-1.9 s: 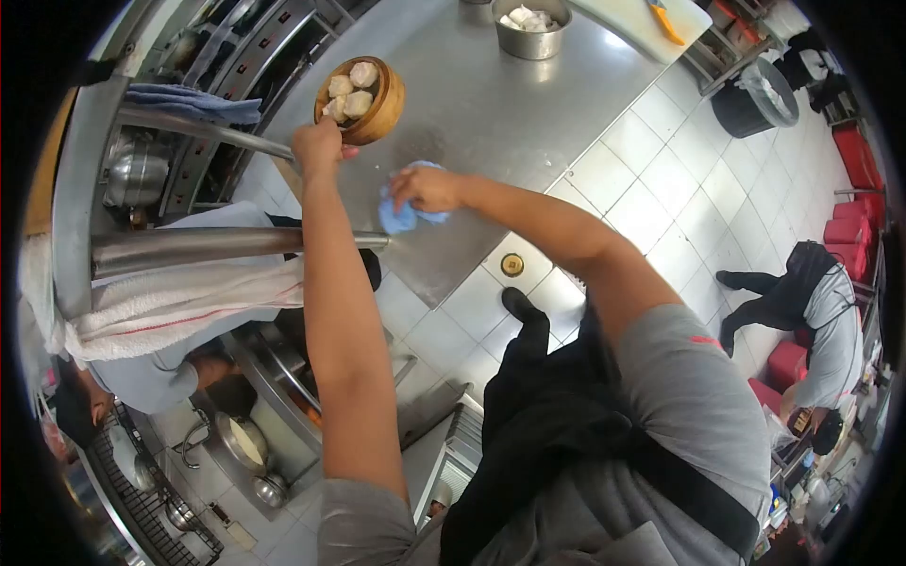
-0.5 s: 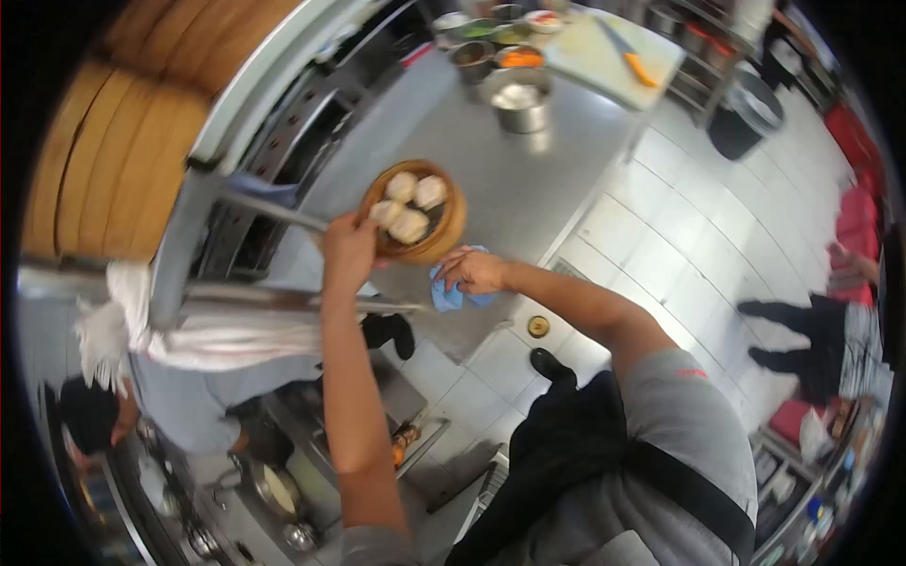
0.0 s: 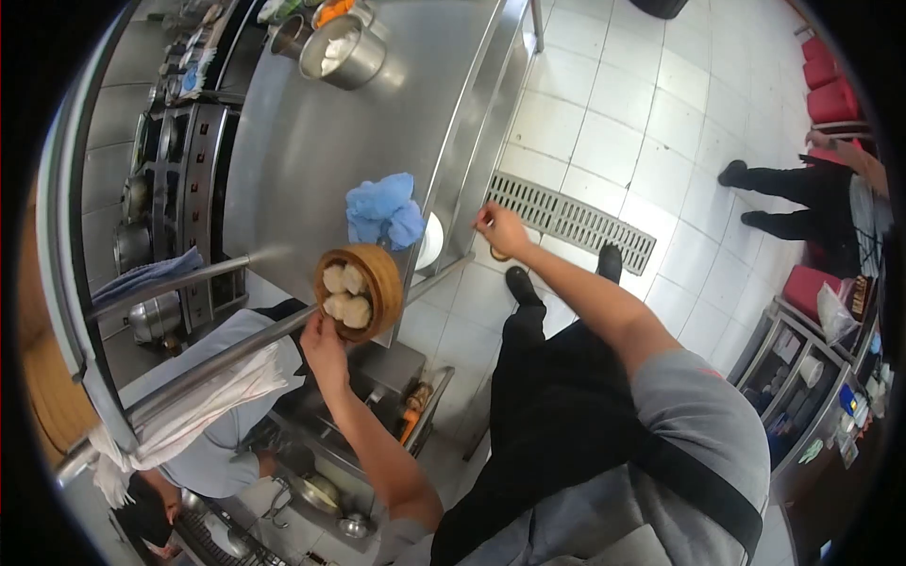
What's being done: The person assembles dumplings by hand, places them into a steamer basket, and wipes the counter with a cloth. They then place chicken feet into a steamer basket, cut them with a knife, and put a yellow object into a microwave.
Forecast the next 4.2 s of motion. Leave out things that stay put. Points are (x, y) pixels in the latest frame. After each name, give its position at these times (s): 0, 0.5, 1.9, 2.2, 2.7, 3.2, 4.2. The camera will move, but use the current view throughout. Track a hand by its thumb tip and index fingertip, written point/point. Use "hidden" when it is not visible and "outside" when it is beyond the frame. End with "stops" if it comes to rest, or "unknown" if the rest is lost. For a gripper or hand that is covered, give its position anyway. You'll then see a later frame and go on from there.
bamboo steamer basket with dumplings: (357, 291) (363, 335) (710, 301) (779, 339) (800, 424) (806, 434) hidden
white plate: (429, 241) hidden (727, 311) (798, 351) (804, 425) (805, 434) hidden
left hand: (329, 311)/(339, 308) (334, 350)/(337, 342) (706, 281)/(697, 268) (801, 324)/(801, 307) (753, 252)/(746, 242) (746, 305)/(736, 303) (631, 329)/(617, 313)
right hand: (475, 215)/(485, 214) (424, 230)/(435, 215) (731, 290)/(727, 275) (797, 356)/(795, 343) (790, 444)/(789, 443) (795, 441)/(792, 443) (760, 191)/(756, 187)

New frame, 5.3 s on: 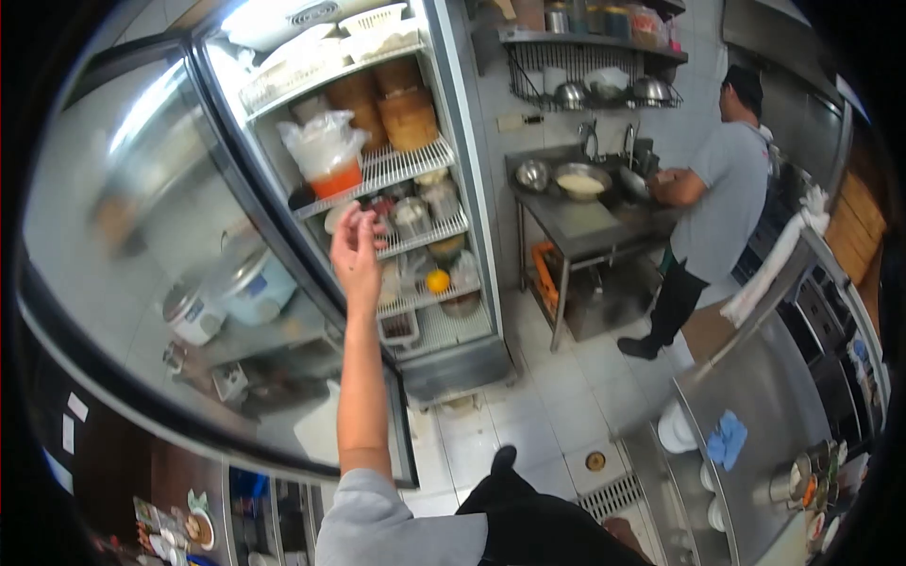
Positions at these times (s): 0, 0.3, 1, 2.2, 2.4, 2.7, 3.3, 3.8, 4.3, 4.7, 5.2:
yellow wrapped roll: hidden hidden hidden hidden hidden (552, 379) (741, 449) (751, 444) (762, 483) (750, 463) (745, 469)
plastic bag of chicken feet: hidden hidden hidden hidden hidden hidden hidden hidden hidden (530, 388) (681, 495)
left hand: (365, 214)/(358, 200) (346, 26)/(333, 19) outside/(376, 1) (344, 102)/(346, 77) (390, 162)/(382, 135) (533, 334)/(539, 308) (451, 302)/(445, 302) (452, 295)/(449, 295) (439, 287)/(444, 287) (534, 389)/(537, 385) (676, 488)/(683, 480)
right hand: (602, 523)/(604, 523) (582, 470)/(580, 475) (576, 388)/(579, 384) (562, 366)/(562, 363) (530, 292)/(531, 278) (570, 355)/(567, 351) (743, 427)/(759, 422) (758, 425)/(771, 421) (771, 458)/(783, 458) (746, 458)/(761, 460) (677, 492)/(698, 470)

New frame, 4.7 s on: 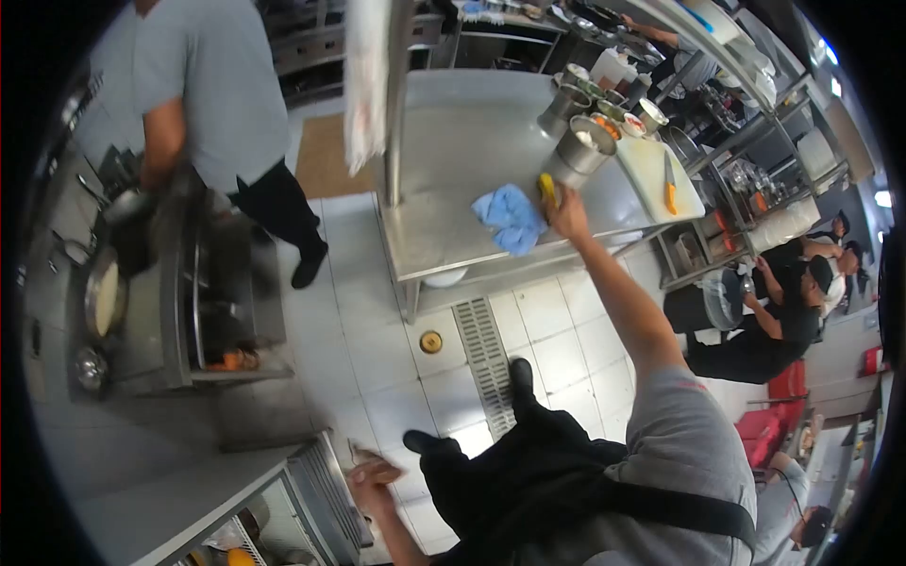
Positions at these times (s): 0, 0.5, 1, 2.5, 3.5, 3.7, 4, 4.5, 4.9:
plastic bag of chicken feet: (369, 470) (579, 318) (425, 323) (521, 296) (819, 343) (813, 312) (798, 276) (792, 248) (759, 230)
small white dish: hidden hidden hidden (359, 231) (822, 303) (812, 275) (790, 245) (775, 226) (737, 206)
small bamboo steamer basket: hidden hidden hidden hidden outside outside outside (750, 0) (660, 194)
left hand: (370, 465)/(363, 459) (569, 324)/(562, 312) unknown
right hand: (544, 198)/(554, 180) (574, 324)/(554, 286) (415, 314)/(399, 290) (561, 318)/(474, 204) (815, 348)/(822, 322) (811, 317)/(815, 291) (799, 282)/(795, 254) (794, 258)/(783, 225) (755, 243)/(753, 204)

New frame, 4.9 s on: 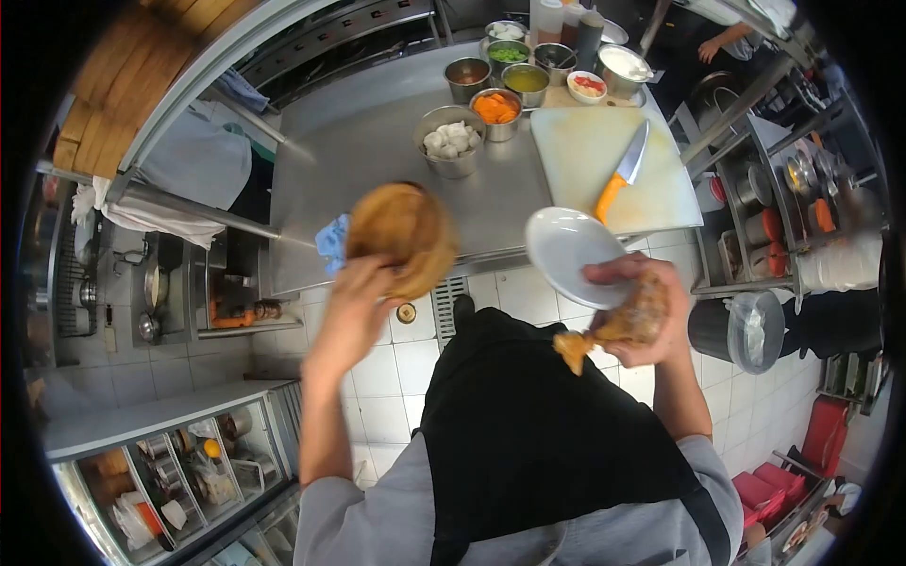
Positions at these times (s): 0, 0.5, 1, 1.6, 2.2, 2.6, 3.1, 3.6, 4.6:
plastic bag of chicken feet: (623, 323) (469, 237) (482, 258) (471, 264) (274, 369) (272, 380) (302, 334) (542, 204) (597, 175)
small white dish: (579, 258) (469, 210) (468, 188) stops
small bamboo steamer basket: (401, 241) (468, 200) stops
steel pot of white food pieces: (450, 141) (450, 141) (442, 140) (286, 256) (143, 501) (123, 487) hidden hidden hidden
knife with orange handle: (621, 173) (621, 173) (621, 173) (621, 173) (621, 173) (621, 173) (621, 173) (628, 167) (582, 228)
left hand: (395, 298)/(391, 274) (432, 229)/(421, 198) (438, 167)/(425, 151) (300, 290)/(283, 292) (153, 502)/(157, 511) (122, 487)/(127, 499) (291, 360)/(290, 330) (535, 197)/(531, 190) (593, 166)/(595, 163)
right hand: (601, 347)/(625, 258) (468, 258)/(471, 213) (470, 281)/(477, 243) (462, 271)/(450, 242) (273, 377)/(262, 353) (265, 383)/(259, 356) (297, 336)/(306, 299) (600, 186)/(626, 183) (596, 228)/(583, 241)

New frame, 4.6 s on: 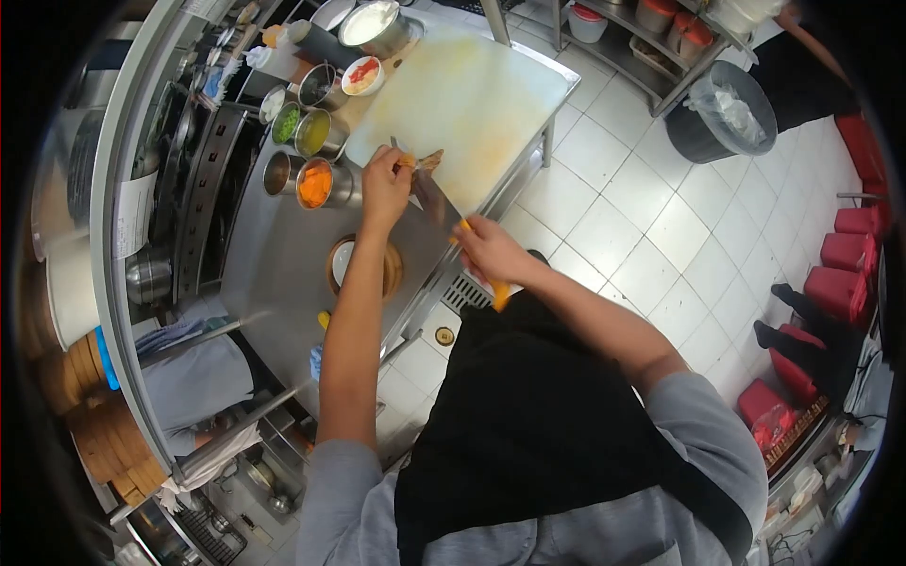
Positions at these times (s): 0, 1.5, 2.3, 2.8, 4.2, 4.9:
plastic bag of chicken feet: (419, 163) (344, 238) (339, 285) (343, 284) (323, 246) (631, 155)
knife with orange handle: (450, 222) (465, 106) stops
portion of chicken feet: hidden hidden (335, 291) (336, 291) (323, 296) (352, 270)
left hand: (407, 162)/(407, 156) (320, 256)/(302, 233) (321, 283)/(318, 276) (325, 284)/(322, 279) (287, 266)/(286, 253) (337, 257)/(340, 243)
right hand: (453, 220)/(458, 236) (373, 232)/(361, 209) (366, 266)/(361, 262) (361, 263)/(354, 263) (329, 261)/(322, 244) (637, 150)/(630, 152)

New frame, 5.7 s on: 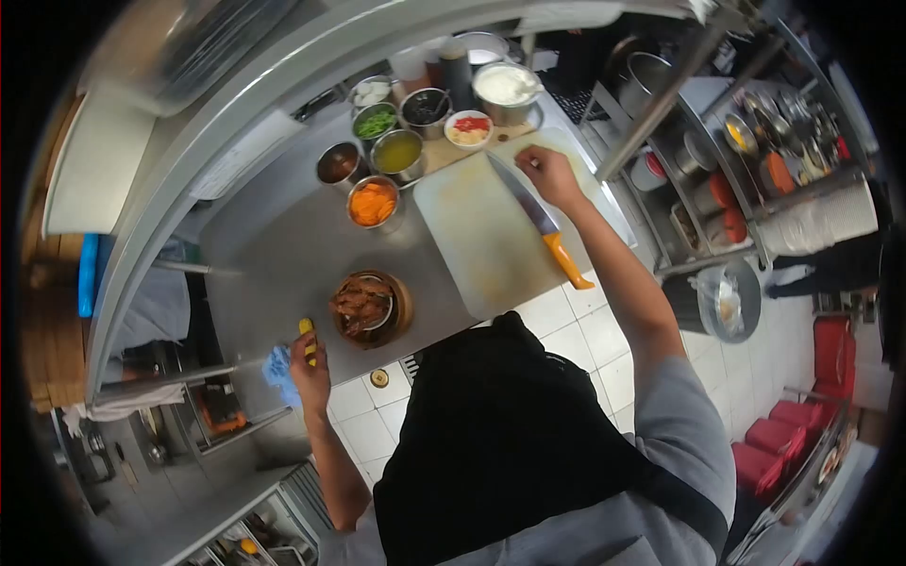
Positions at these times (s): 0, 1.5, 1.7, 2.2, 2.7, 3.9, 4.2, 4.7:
yellow wrapped roll: (307, 341) (306, 345) (306, 345) (306, 345) (306, 345) (303, 342) (306, 333) (278, 407)
small white dish: (368, 304) (368, 304) (368, 304) (368, 304) (368, 304) (350, 292) (294, 253) (235, 229)
small bamboo steamer basket: (372, 308) (372, 308) (372, 308) (372, 308) (372, 308) (354, 296) (299, 256) (241, 233)
portion of chicken feet: (360, 304) (360, 304) (360, 304) (360, 304) (360, 304) (344, 289) (291, 250) (233, 226)
left hand: (320, 342)/(313, 331) (326, 430)/(325, 426) (326, 434)/(324, 430) (337, 369)/(333, 362) (327, 306)/(328, 290) (314, 350)/(289, 333) (315, 344)/(297, 328) (280, 409)/(271, 391)
right hand: (524, 160)/(524, 158) (468, 128)/(473, 122) (465, 123)/(470, 117) (364, 268)/(365, 262) (350, 300)/(345, 293) (371, 327)/(366, 307) (311, 278)/(307, 260) (251, 252)/(247, 233)

